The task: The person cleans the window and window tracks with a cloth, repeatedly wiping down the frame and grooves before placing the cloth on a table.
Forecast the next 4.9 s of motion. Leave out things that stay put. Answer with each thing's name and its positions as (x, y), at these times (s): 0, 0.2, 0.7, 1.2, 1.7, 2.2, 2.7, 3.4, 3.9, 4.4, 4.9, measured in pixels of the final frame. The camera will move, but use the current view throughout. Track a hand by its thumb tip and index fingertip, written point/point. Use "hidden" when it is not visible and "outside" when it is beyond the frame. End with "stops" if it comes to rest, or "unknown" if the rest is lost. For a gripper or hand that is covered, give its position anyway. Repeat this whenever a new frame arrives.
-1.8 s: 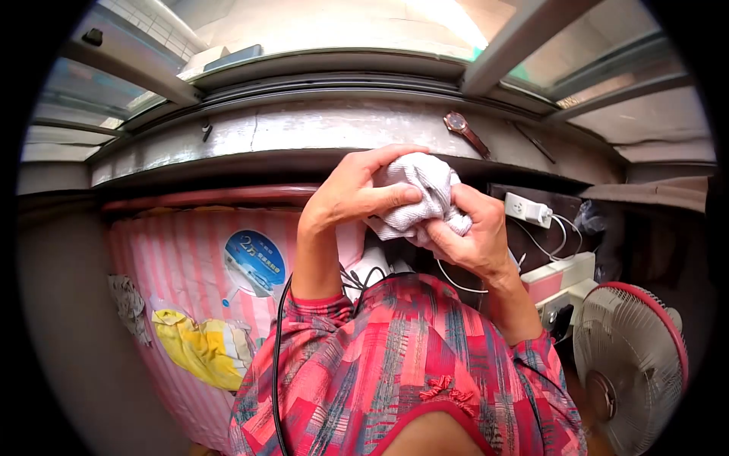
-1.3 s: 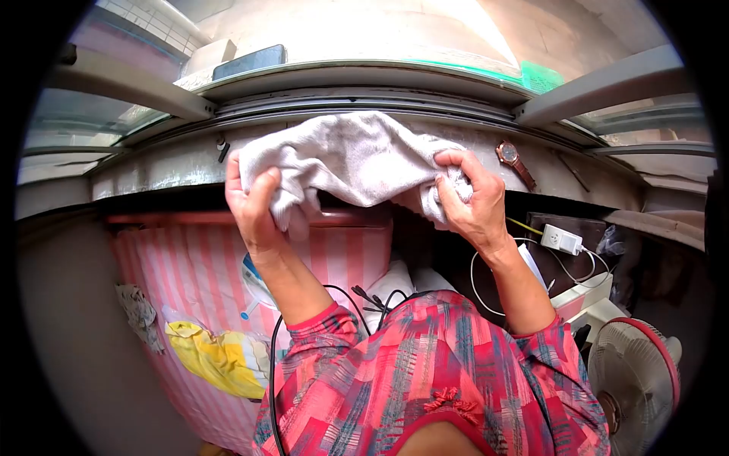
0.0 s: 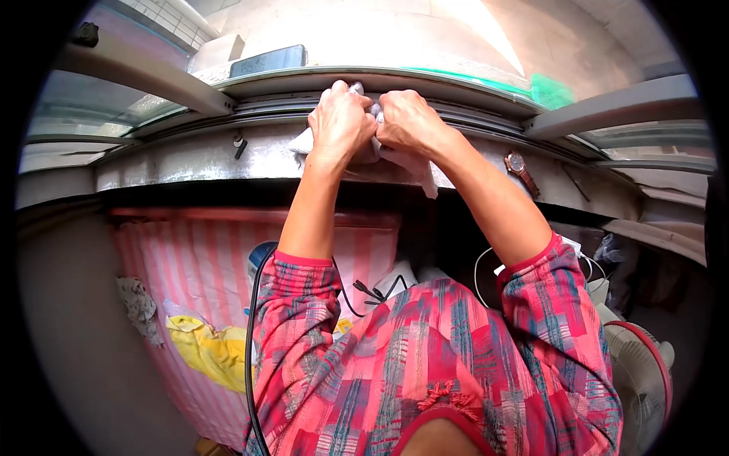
light gray cleaning cloth: (374, 137) (382, 148) (437, 222) (471, 256) (469, 248) (503, 268) (528, 280) (543, 279) (436, 110) (244, 119) (357, 114)
left hand: (362, 112)/(366, 103) (363, 115)/(372, 106) (413, 199)/(433, 177) (470, 242)/(462, 208) (389, 110)/(375, 108) (384, 106)/(353, 101) (384, 94)/(364, 96) (470, 244)/(462, 239) (399, 219)/(393, 224) (343, 219)/(342, 223) (374, 233)/(370, 236)
right hand: (385, 124)/(390, 117) (379, 121)/(386, 117) (440, 196)/(439, 175) (475, 256)/(486, 223) (488, 251)/(483, 234) (514, 274)/(512, 257) (535, 288)/(537, 270) (558, 297)/(564, 275) (458, 153)/(463, 131) (263, 120)/(251, 112) (388, 121)/(380, 110)

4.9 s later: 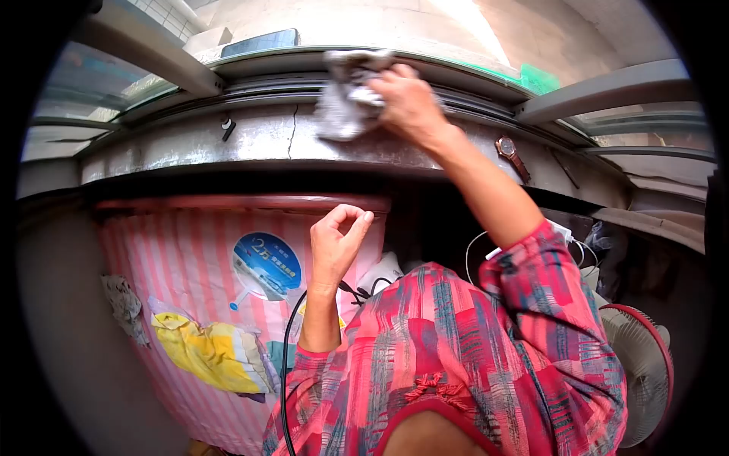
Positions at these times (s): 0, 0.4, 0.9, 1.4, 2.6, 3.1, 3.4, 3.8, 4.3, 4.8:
light gray cleaning cloth: (351, 93) (470, 116) (314, 88) (470, 105) (555, 304) (552, 294) (546, 280) (553, 277) (555, 271) (539, 234)
sliding glass window panel: (636, 116) (636, 116) (636, 116) (636, 116) (615, 124) (571, 34) (524, 8) outside (548, 34) (548, 34)
left hand: (367, 214)/(363, 217) (381, 222)/(376, 226) (398, 194)/(396, 195) (433, 208)/(426, 210) unknown
right hand: (382, 101)/(374, 90) (499, 126)/(489, 112) (321, 102)/(325, 93) (481, 126)/(475, 109) (561, 316)/(570, 300) (559, 306)/(564, 287) (556, 293)/(560, 273) (558, 287)/(562, 270) (559, 280)/(566, 255) (549, 246)/(540, 247)

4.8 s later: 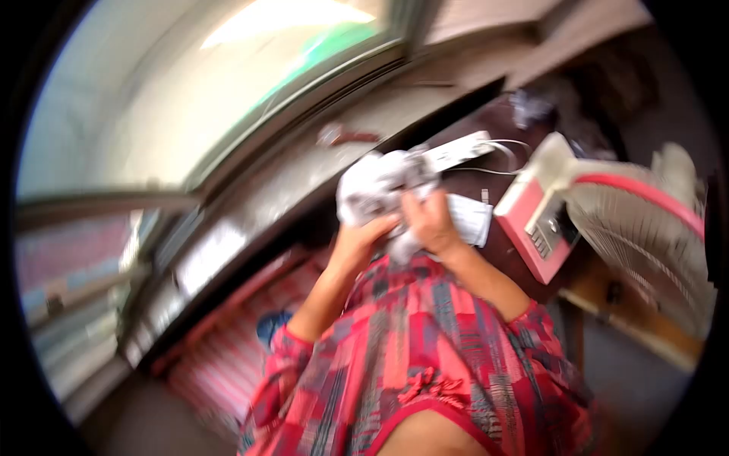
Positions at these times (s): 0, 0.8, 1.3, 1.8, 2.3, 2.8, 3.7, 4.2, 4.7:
light gray cleaning cloth: (385, 194) (291, 257) (287, 244) (315, 238) (320, 239) (292, 262) (302, 237) (388, 283) (481, 338)
sliding glass window panel with latch: (80, 331) (80, 331) (80, 331) (70, 344) (87, 341) (85, 326) (86, 304) stops
left hand: (396, 225)/(391, 194) (268, 312)/(240, 268) (86, 292)/(85, 304) (86, 290)/(86, 297) (86, 286)/(89, 293) (91, 263)/(95, 266) (151, 272)/(139, 273) (331, 243)/(320, 246) (464, 312)/(459, 309)
right hand: (404, 197)/(399, 204) (291, 253)/(280, 227) (284, 236)/(280, 215) (317, 229)/(308, 208) (323, 232)/(311, 210) (289, 256)/(277, 234) (314, 235)/(304, 204) (401, 288)/(396, 254) (490, 346)/(491, 319)

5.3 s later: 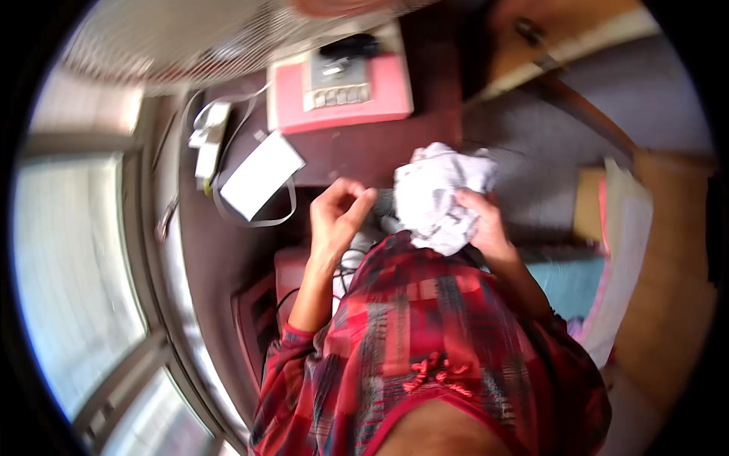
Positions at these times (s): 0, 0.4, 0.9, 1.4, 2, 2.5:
light gray cleaning cloth: (441, 196) (522, 211) (612, 187) (611, 159) (604, 151) (526, 157)
left hand: (372, 194)/(364, 202) (472, 182)/(465, 181) (599, 197)/(595, 157) (609, 161)/(606, 145) (604, 147)/(596, 138) (526, 170)/(512, 153)
right hand: (458, 191)/(446, 171) (541, 213)/(530, 183) (616, 189)/(614, 173) (616, 163)/(611, 150) (613, 167)/(608, 156) (601, 169)/(595, 162)

